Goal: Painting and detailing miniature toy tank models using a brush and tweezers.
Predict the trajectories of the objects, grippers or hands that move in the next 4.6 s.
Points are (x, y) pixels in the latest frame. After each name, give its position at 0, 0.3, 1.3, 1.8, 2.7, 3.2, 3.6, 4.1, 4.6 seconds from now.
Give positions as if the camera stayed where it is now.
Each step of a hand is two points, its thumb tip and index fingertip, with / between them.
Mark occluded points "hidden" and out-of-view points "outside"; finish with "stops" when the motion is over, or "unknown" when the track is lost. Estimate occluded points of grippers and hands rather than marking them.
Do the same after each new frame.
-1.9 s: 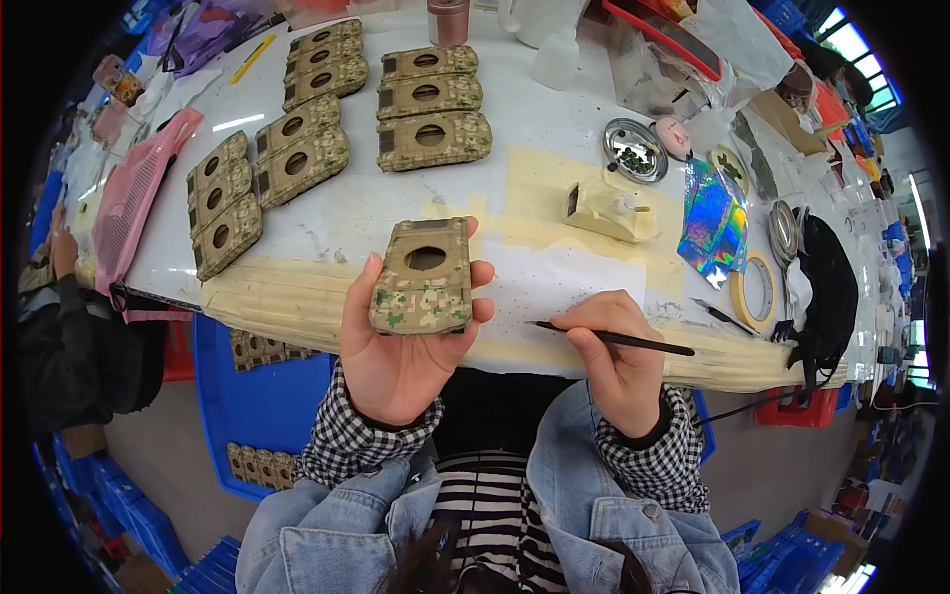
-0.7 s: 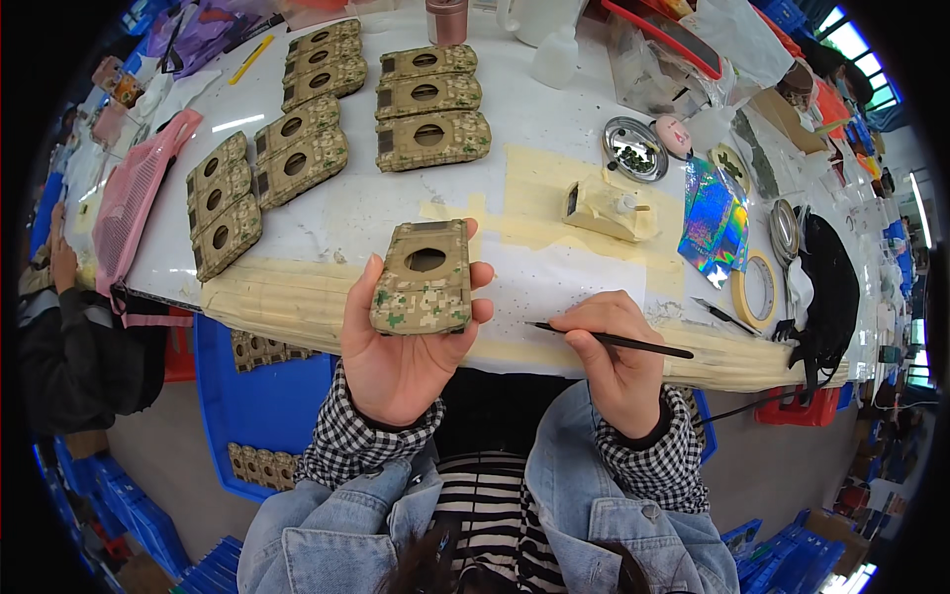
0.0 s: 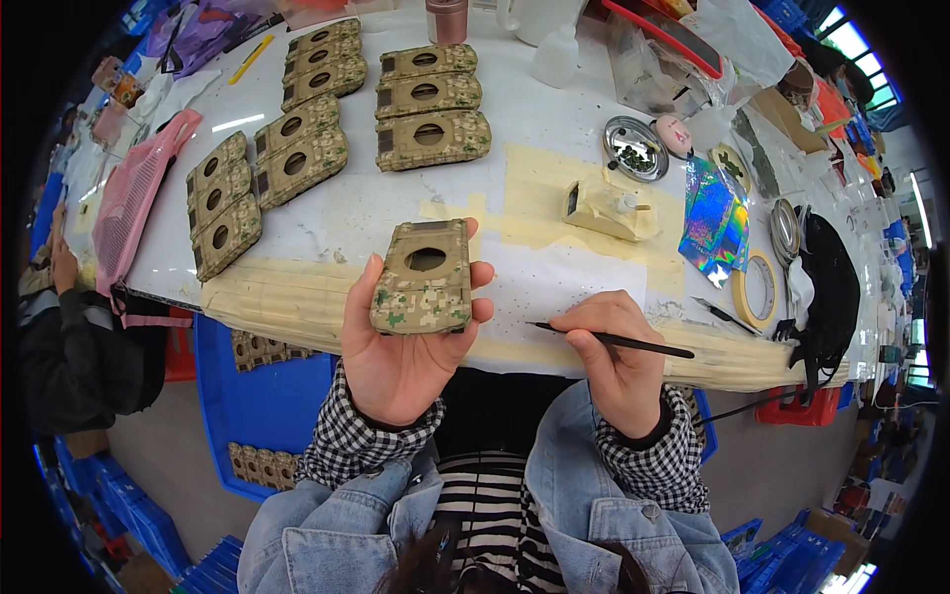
camouflage toy tank hull: hidden hidden (426, 276) (434, 281) (447, 289) (493, 317) stops
black tweezers: (611, 339) (611, 339) (617, 336) (611, 337) (670, 322) (664, 343) (660, 336) (656, 333) (654, 331)

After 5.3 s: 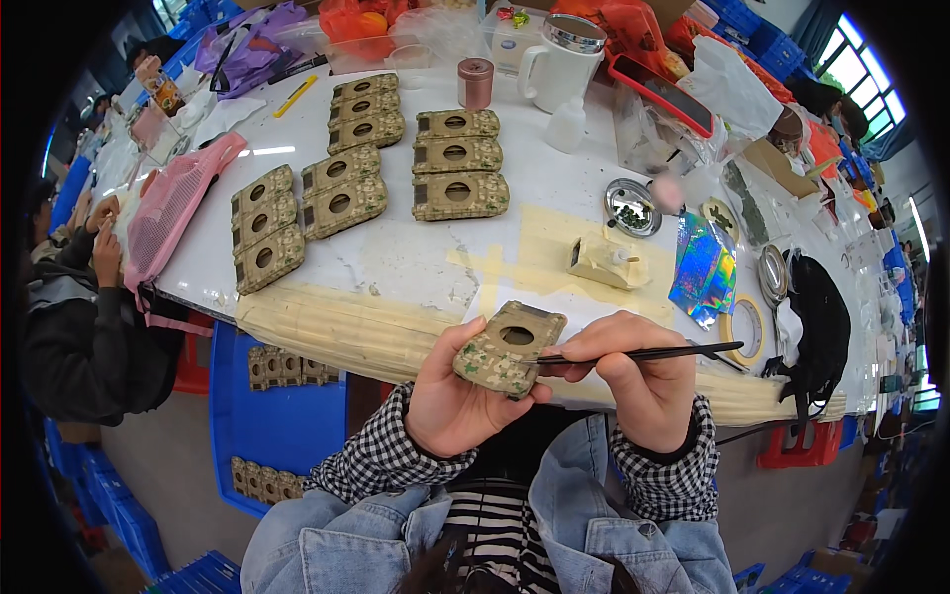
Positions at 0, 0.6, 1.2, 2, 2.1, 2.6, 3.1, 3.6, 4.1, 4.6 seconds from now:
camouflage toy tank hull: (509, 349) (509, 348) (504, 345) (505, 338) (508, 333) (514, 324) (464, 327) (363, 289) (392, 271) (392, 271)
black tweezers: (635, 356) (634, 357) (652, 351) (647, 398) (658, 399) (664, 399) (680, 391) (686, 379) (675, 367) (684, 366)
left hand: (472, 316)/(546, 323) (470, 316)/(543, 322) (465, 312)/(543, 317) (463, 311)/(523, 292) (456, 303)/(535, 300) (464, 298)/(544, 299) (434, 342)/(460, 267) (386, 314)/(339, 259) (377, 295)/(354, 241) (331, 229)/(323, 208)

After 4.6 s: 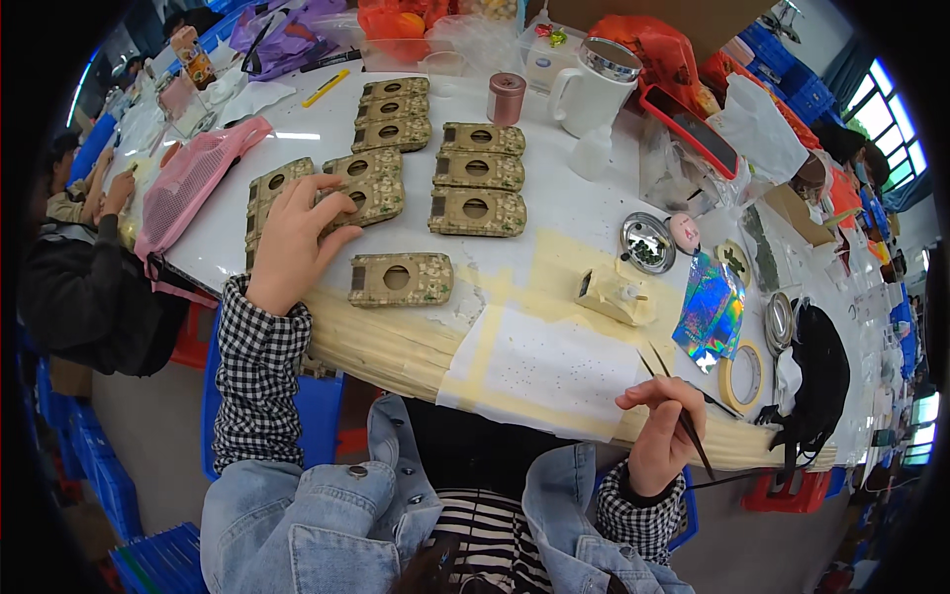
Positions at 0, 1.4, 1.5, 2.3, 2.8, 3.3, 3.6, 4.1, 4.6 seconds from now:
black tweezers: (678, 408) (676, 342) (671, 338) (650, 413) (646, 412) (663, 405) (695, 345) (680, 384) (607, 403)
camouflage toy tank hull: (361, 202) (514, 363) (517, 358) (527, 368) (529, 367) (527, 365) (503, 353) (448, 329) (457, 334)
thin glue applicator pin: hidden (640, 298) (641, 299) (593, 395) (588, 391) (606, 386) (661, 299) (643, 297) (643, 297)
left hand: (346, 228)/(341, 206) (462, 330)/(534, 324) (462, 324)/(539, 321) (491, 344)/(537, 320) (490, 341)/(536, 319) (491, 339)/(536, 318) (455, 328)/(509, 306) (379, 307)/(444, 268) (385, 308)/(449, 271)
right hand: (670, 401)/(652, 385) (654, 310)/(669, 295) (647, 305)/(661, 291) (598, 396)/(611, 381) (594, 390)/(605, 381) (622, 379)/(629, 368) (675, 303)/(686, 302) (649, 369)/(682, 321) (566, 398)/(567, 385)

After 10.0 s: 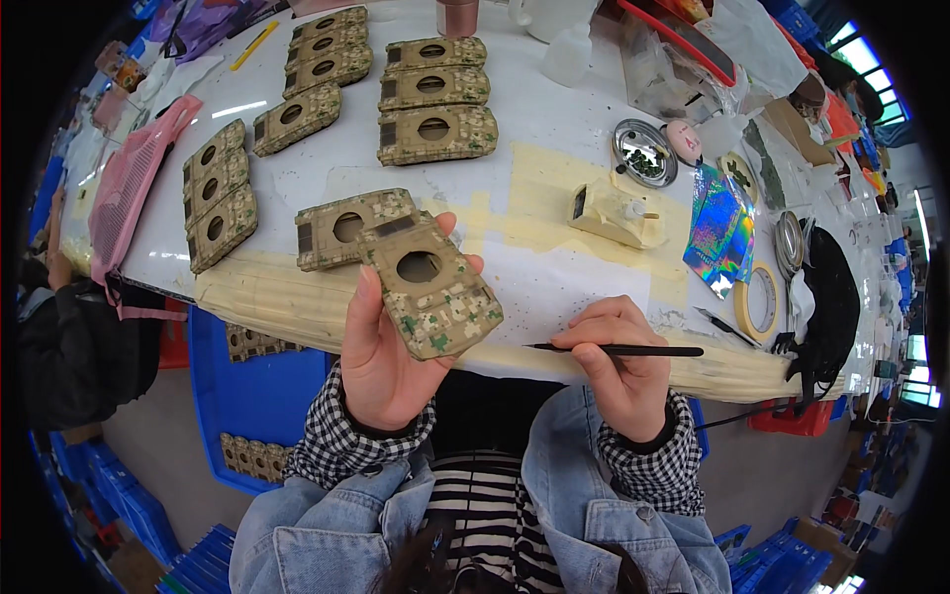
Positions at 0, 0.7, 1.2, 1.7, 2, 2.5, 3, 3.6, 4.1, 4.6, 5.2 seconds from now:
black tweezers: (615, 349) (688, 390) (665, 404) (662, 405) (665, 395) (669, 351) (681, 300) (644, 298) (635, 302) (639, 314) (657, 357)
camouflage toy tank hull: hidden (513, 309) (525, 316) (525, 315) (525, 315) (524, 314) (521, 330) (538, 349) (531, 348) stops
right hand: (569, 347)/(563, 339) (626, 401)/(613, 350) (585, 410)/(588, 362) (586, 410)/(587, 362) (594, 396)/(590, 357) (628, 346)/(599, 334) (699, 284)/(638, 287) (655, 279)/(597, 293) (639, 286)/(590, 297) (635, 302)/(590, 305) (624, 354)/(596, 329)

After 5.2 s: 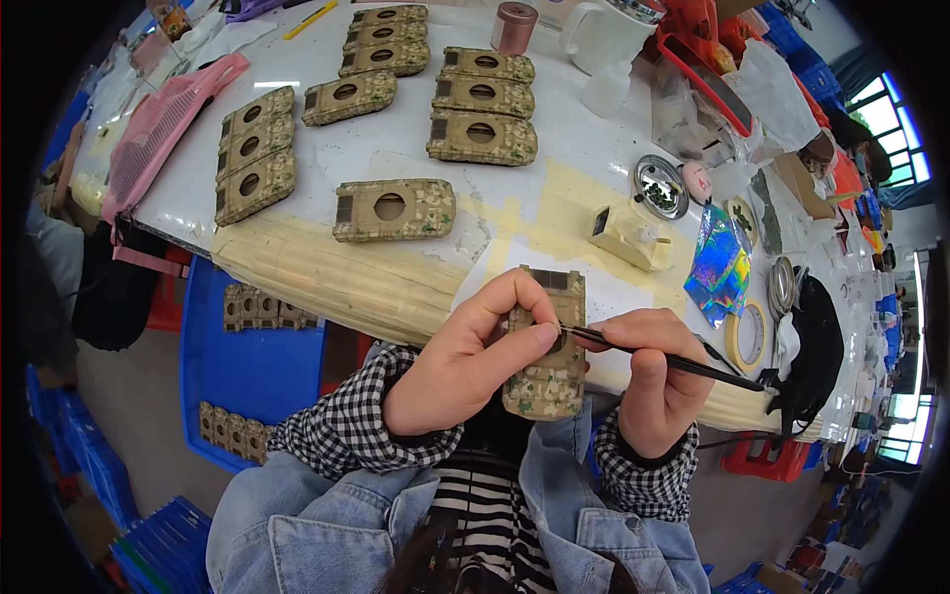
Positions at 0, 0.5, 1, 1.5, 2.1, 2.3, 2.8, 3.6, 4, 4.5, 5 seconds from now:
black tweezers: (663, 358) (662, 356) (663, 347) (660, 335) (658, 335) (658, 334) (658, 336) (655, 329) (648, 306) (665, 367) (654, 369)
camouflage toy tank hull: (545, 342) (544, 342) (544, 342) (542, 341) (541, 340) (540, 339) (539, 338) (538, 340) (538, 326) (543, 301) (547, 300)
left hand: (541, 330)/(543, 329) (550, 332)/(546, 327) (543, 330)/(543, 329) (544, 330)/(545, 325) (543, 327)/(542, 323) (542, 326)/(541, 321) (544, 327)/(542, 321) (543, 327)/(541, 323) (524, 309)/(548, 289) (524, 316)/(542, 234) (531, 320)/(540, 230)
right hand: (636, 351)/(611, 330) (633, 348)/(608, 327) (641, 336)/(613, 325) (653, 323)/(613, 316) (646, 324)/(610, 317) (650, 323)/(610, 315) (643, 324)/(609, 317) (651, 313)/(609, 311) (666, 286)/(611, 297) (633, 364)/(609, 341) (612, 362)/(596, 339)

